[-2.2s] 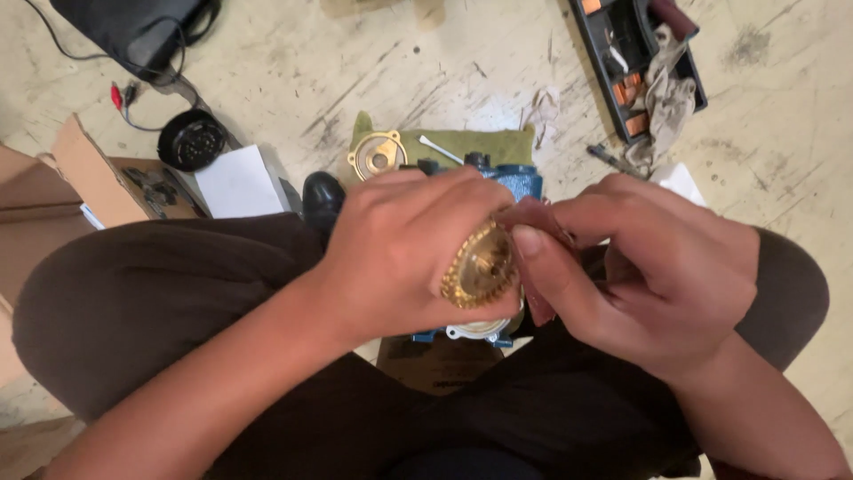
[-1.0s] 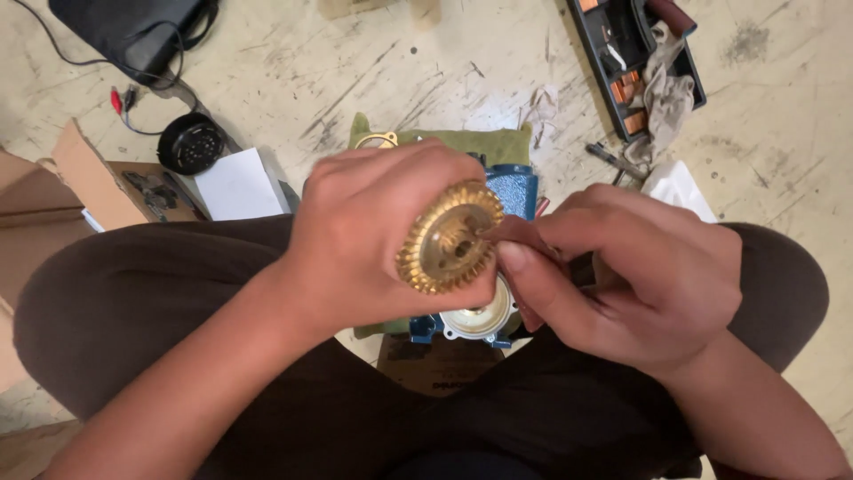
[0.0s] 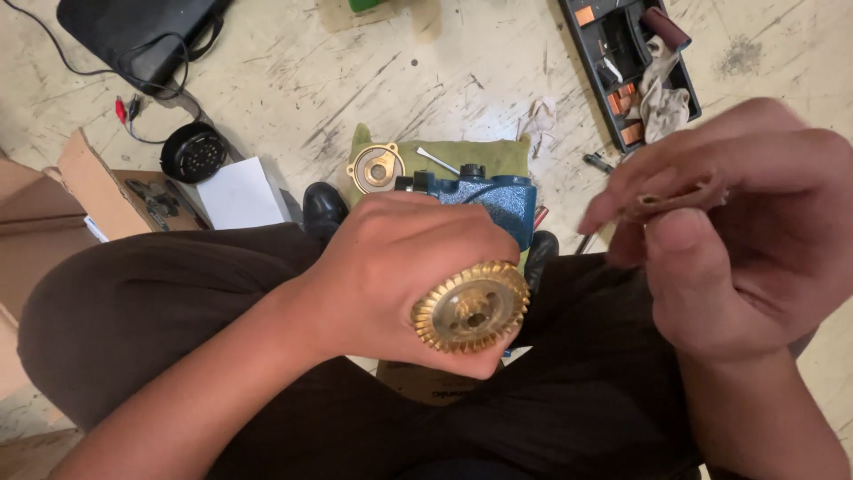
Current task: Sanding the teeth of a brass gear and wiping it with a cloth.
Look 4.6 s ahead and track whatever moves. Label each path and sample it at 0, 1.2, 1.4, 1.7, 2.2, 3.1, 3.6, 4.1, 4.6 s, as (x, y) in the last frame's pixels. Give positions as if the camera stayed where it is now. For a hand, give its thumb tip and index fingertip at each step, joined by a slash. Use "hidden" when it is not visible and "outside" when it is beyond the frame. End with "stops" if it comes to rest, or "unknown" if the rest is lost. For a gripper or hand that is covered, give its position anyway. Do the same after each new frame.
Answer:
folded reddish-brown sandpaper: (673, 199) (565, 223) (557, 227) (556, 229) (538, 257) (557, 240) (559, 232) (548, 252) (533, 269)
left hand: (525, 341)/(509, 282) (508, 348)/(502, 266) (508, 349)/(500, 277) (512, 351)/(505, 278) (506, 365)/(501, 296) (503, 357)/(502, 290) (509, 351)/(502, 284) (506, 342)/(498, 281) (511, 346)/(504, 266)
right hand: (677, 210)/(671, 189) (510, 297)/(515, 300) (507, 293)/(514, 304) (504, 288)/(514, 309) (493, 307)/(507, 331) (505, 291)/(511, 326) (516, 293)/(514, 309) (497, 312)/(511, 314) (494, 318)/(504, 322)

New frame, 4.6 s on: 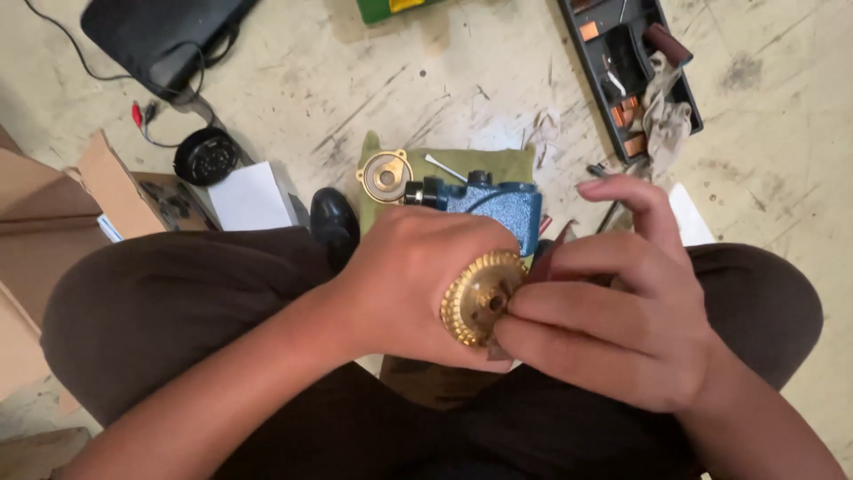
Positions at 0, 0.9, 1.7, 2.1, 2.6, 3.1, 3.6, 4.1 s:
brass gear: (481, 296) (484, 309) (487, 306) (484, 320) (482, 311) (488, 316) (489, 281) (475, 269)
folded reddish-brown sandpaper: (541, 267) (561, 297) (553, 285) (537, 318) (528, 285) (540, 290) (535, 287) (499, 304)
left hand: (518, 343)/(513, 264) (526, 338)/(516, 277) (527, 334)/(529, 270) (529, 347)/(518, 285) (523, 335)/(515, 277) (527, 346)/(519, 286) (518, 314)/(523, 253) (528, 307)/(502, 235)
right hand: (503, 313)/(512, 317) (559, 300)/(546, 297) (556, 286)/(541, 291) (546, 306)/(542, 301) (519, 285)/(542, 271) (524, 293)/(552, 272) (528, 290)/(551, 269) (529, 301)/(518, 285)

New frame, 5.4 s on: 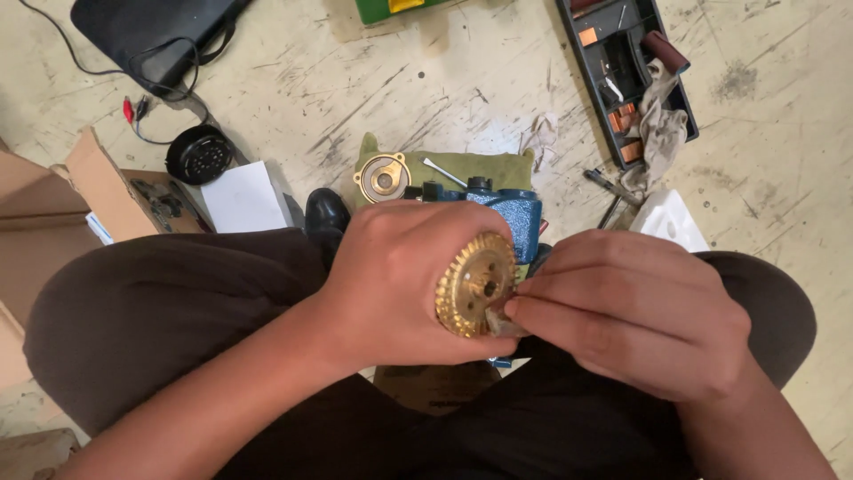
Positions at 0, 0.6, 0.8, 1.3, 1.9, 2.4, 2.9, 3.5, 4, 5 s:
folded reddish-brown sandpaper: (501, 317) (501, 332) (491, 333) (507, 326) (506, 325) (491, 331) (535, 320) (542, 283) (518, 289) (501, 268)
left hand: (525, 330)/(506, 249) (525, 326)/(511, 260) (536, 325)/(515, 262) (523, 319)/(512, 260) (526, 315)/(516, 259) (529, 315)/(523, 262) (514, 332)/(528, 247) (521, 330)/(515, 267) (521, 306)/(494, 231) (492, 273)/(472, 249)
right hand: (538, 336)/(515, 307) (530, 343)/(516, 317) (522, 337)/(508, 315) (526, 328)/(521, 308) (529, 341)/(519, 309) (521, 337)/(508, 313) (546, 301)/(552, 298) (546, 287)/(553, 273) (511, 295)/(516, 275) (496, 278)/(514, 260)

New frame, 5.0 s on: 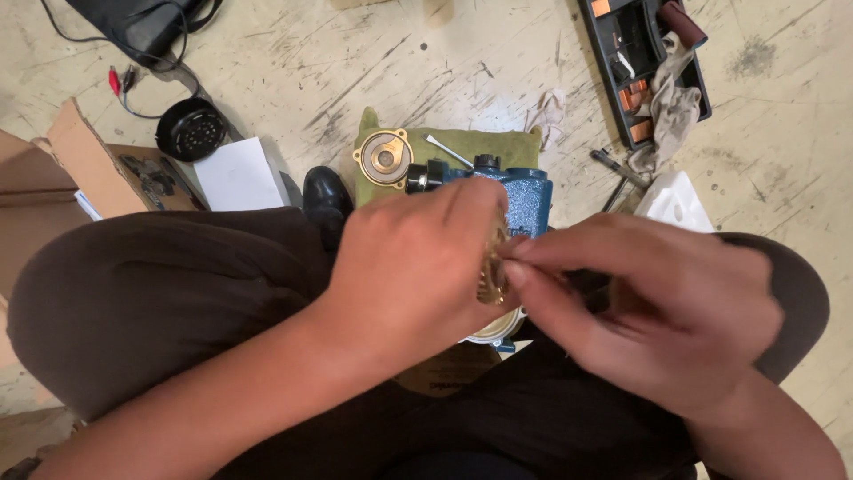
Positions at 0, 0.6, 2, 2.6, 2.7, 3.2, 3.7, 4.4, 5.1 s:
brass gear: (493, 264) (497, 295) (488, 354) (487, 349) (486, 348) (500, 308) (499, 305) (491, 296) (490, 286)
folded reddish-brown sandpaper: (514, 249) (553, 270) (499, 364) (497, 358) (497, 339) (591, 265) (520, 297) (511, 293) (560, 250)
left hand: (501, 255)/(481, 230) (506, 359)/(534, 274) (480, 414)/(479, 380) (477, 410)/(471, 374) (475, 408)/(484, 374) (500, 365)/(523, 297) (497, 369)/(545, 282) (492, 356)/(539, 277) (495, 353)/(507, 256)
right hand: (509, 260)/(530, 241) (561, 271)/(560, 256) (501, 332)/(504, 342) (501, 328)/(497, 334) (502, 310)/(501, 319) (533, 269)/(552, 257) (538, 306)/(549, 291) (518, 278)/(532, 278) (563, 258)/(566, 239)

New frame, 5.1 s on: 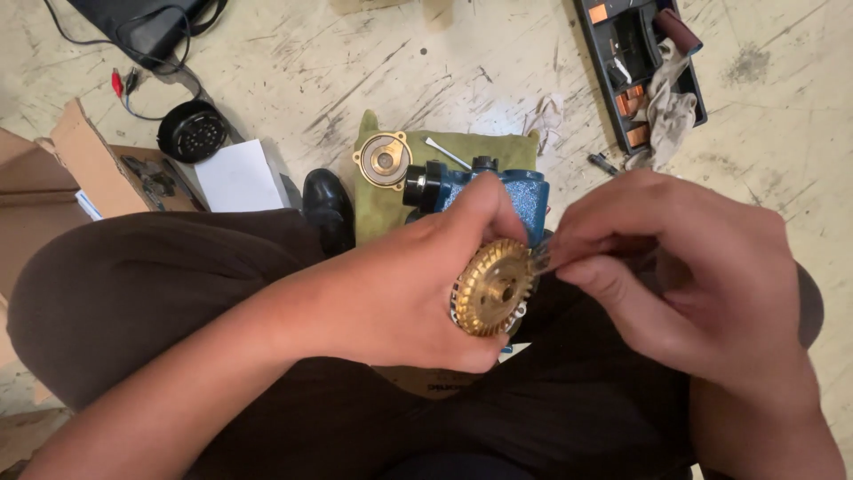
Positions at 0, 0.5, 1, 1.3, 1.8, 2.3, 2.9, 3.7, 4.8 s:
brass gear: (493, 288) (518, 245) (518, 245) (525, 204) (492, 229) (491, 236) (496, 267) (467, 330) (466, 343)
folded reddish-brown sandpaper: (562, 253) (640, 163) (620, 201) (635, 177) (613, 188) (608, 198) (563, 236) (519, 317) (508, 330)
left hand: (498, 354)/(509, 259) (543, 316)/(559, 195) (552, 304)/(562, 159) (562, 299)/(549, 131) (552, 265)/(515, 161) (546, 255)/(522, 176) (544, 302)/(535, 216) (458, 392)/(502, 315) (444, 407)/(483, 343)
right hand: (565, 261)/(568, 243) (630, 191)/(598, 171) (563, 228)/(558, 217) (571, 199)/(624, 235) (587, 211)/(542, 208) (598, 222)/(565, 163) (554, 253)/(564, 247) (545, 336)/(521, 320) (538, 364)/(506, 338)

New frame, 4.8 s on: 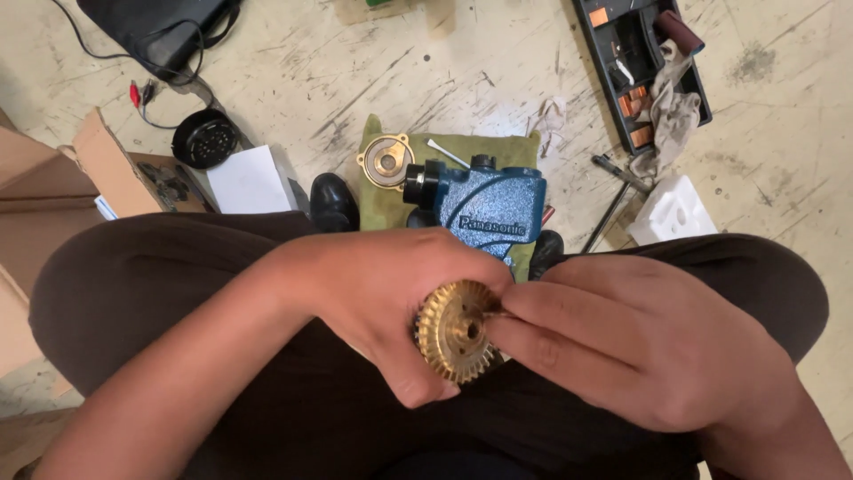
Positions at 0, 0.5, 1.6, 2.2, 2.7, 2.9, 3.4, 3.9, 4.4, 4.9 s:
brass gear: (458, 331) (459, 336) (451, 302) (444, 246) (559, 235) (550, 174) (517, 155) (484, 118) (426, 114) (300, 106)
folded reddish-brown sandpaper: (496, 316) (492, 313) (489, 307) (589, 164) (533, 253) (505, 299) (472, 279) (613, 199) hidden hidden
left hand: (436, 392)/(474, 330) (435, 391)/(479, 336) (438, 363)/(487, 300) (466, 301)/(485, 213) (605, 293)/(590, 199) (578, 202)/(558, 148) (537, 175)/(511, 141) (520, 147)/(497, 114) (436, 92)/(420, 105) (393, 115)/(349, 86)
right hand: (526, 348)/(494, 323) (524, 348)/(493, 321) (512, 340)/(491, 322) (598, 168)/(601, 163) (566, 298)/(561, 282) (518, 310)/(512, 299) (502, 283)/(480, 288) (614, 200)/(611, 204) (509, 273)/(510, 244) (579, 204)/(580, 191)

